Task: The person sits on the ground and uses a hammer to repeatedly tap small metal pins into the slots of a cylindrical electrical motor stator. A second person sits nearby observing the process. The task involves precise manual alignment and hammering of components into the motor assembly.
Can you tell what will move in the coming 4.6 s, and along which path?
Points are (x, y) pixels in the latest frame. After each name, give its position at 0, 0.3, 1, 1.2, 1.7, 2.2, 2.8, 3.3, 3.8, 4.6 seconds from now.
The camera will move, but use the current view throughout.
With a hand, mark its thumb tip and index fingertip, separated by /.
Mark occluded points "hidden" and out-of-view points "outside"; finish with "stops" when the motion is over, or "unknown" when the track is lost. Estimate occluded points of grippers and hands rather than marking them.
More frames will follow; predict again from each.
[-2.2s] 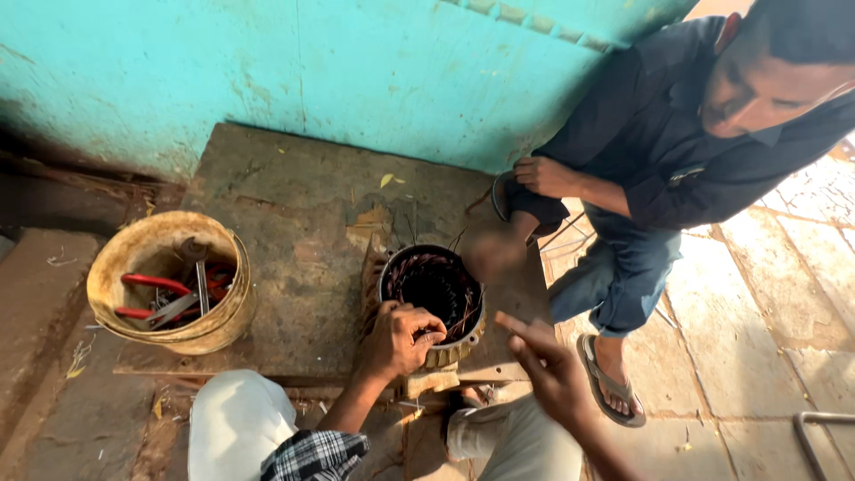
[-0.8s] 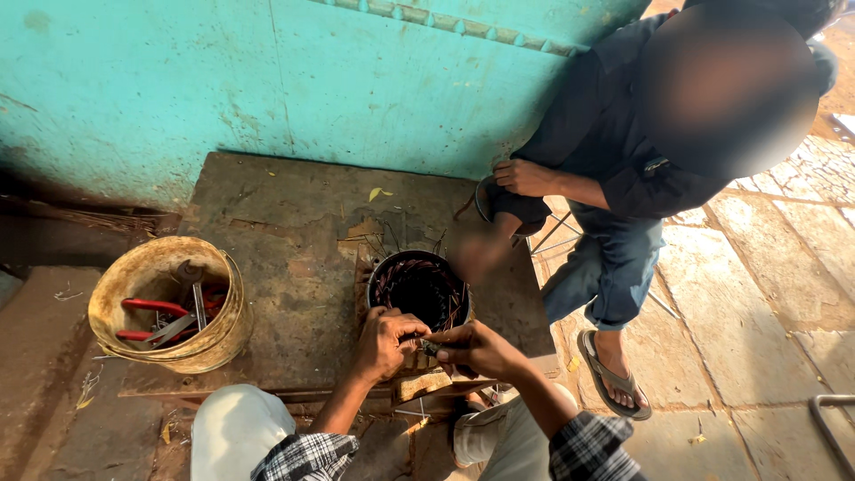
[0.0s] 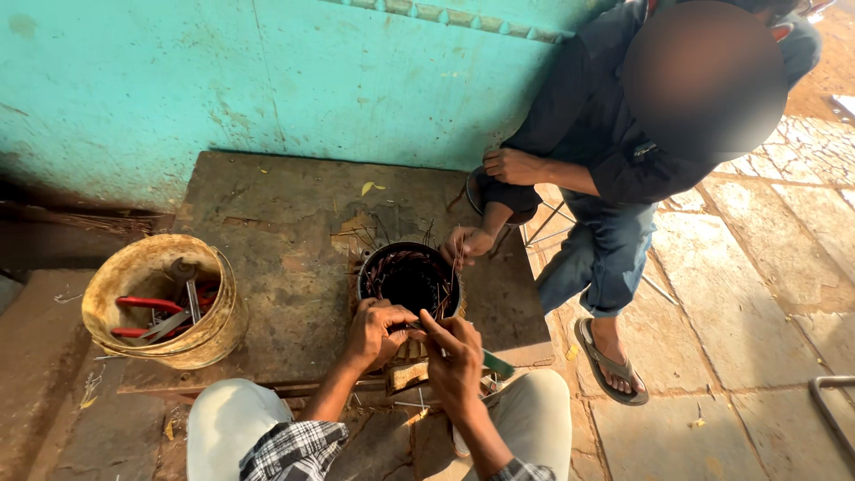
green-handled utility knife: (468, 351) (561, 345) (520, 389) (512, 386) (482, 382) (458, 343) (455, 342) (441, 306) (470, 348) (428, 367)
left hand: (413, 331)/(414, 321) (421, 335)/(419, 329) (386, 316)/(382, 311) (394, 320)/(388, 318) (405, 324)/(412, 320) (411, 326)/(418, 321) (402, 336)/(416, 330) stops
right hand: (423, 336)/(426, 309) (537, 339)/(558, 313) (508, 383)/(518, 355) (496, 381)/(506, 353) (467, 378)/(476, 351) (443, 346)/(456, 318) (427, 349)/(425, 324) (421, 346)/(394, 337) (467, 350)/(461, 330) (431, 369)/(432, 340)

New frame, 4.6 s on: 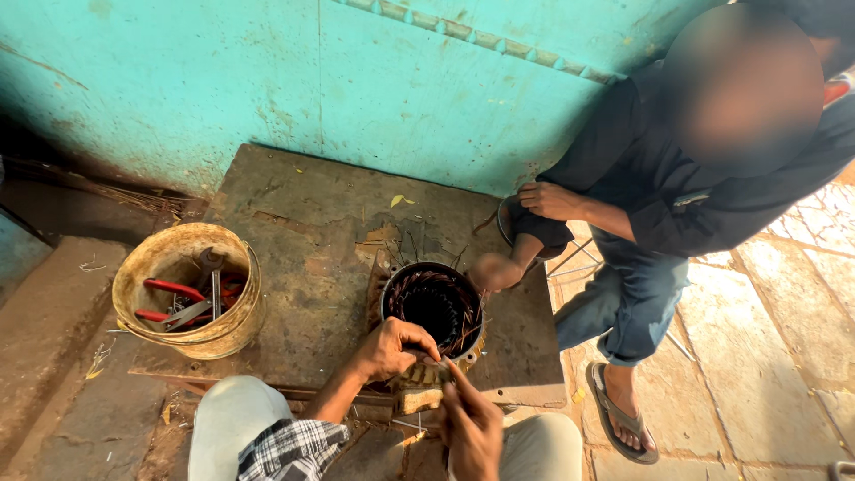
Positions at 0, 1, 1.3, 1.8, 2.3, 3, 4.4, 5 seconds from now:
green-handled utility knife: (448, 394) (539, 358) (461, 378) (514, 349) (468, 330) (424, 408) (477, 359) (446, 382)
right hand: (451, 397)/(455, 367) (524, 375)/(518, 339) (432, 373)/(449, 339) (472, 372)/(463, 348) (445, 380)/(416, 378) (425, 383)/(438, 352) (442, 377)/(423, 368) (427, 371)/(453, 346)

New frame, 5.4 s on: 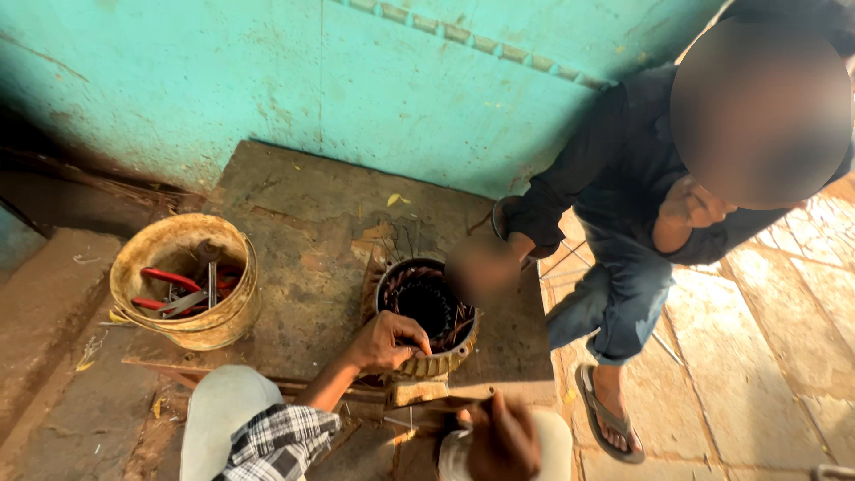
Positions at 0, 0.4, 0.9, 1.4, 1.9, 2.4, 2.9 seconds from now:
green-handled utility knife: (492, 414) (471, 347) (492, 395) (431, 366) (523, 401) (477, 392) (466, 369)
left hand: (407, 350)/(422, 352) (407, 354)/(422, 346) (411, 356)/(425, 356) (406, 352)/(424, 351) (224, 383)/(245, 369) (151, 461)/(153, 441) (425, 354)/(427, 338)
right hand: (468, 404)/(492, 388) (427, 366)/(420, 350) (471, 404)/(472, 379) (431, 376)/(412, 357) (528, 407)/(515, 381) (467, 403)/(468, 381) (446, 382)/(448, 343)

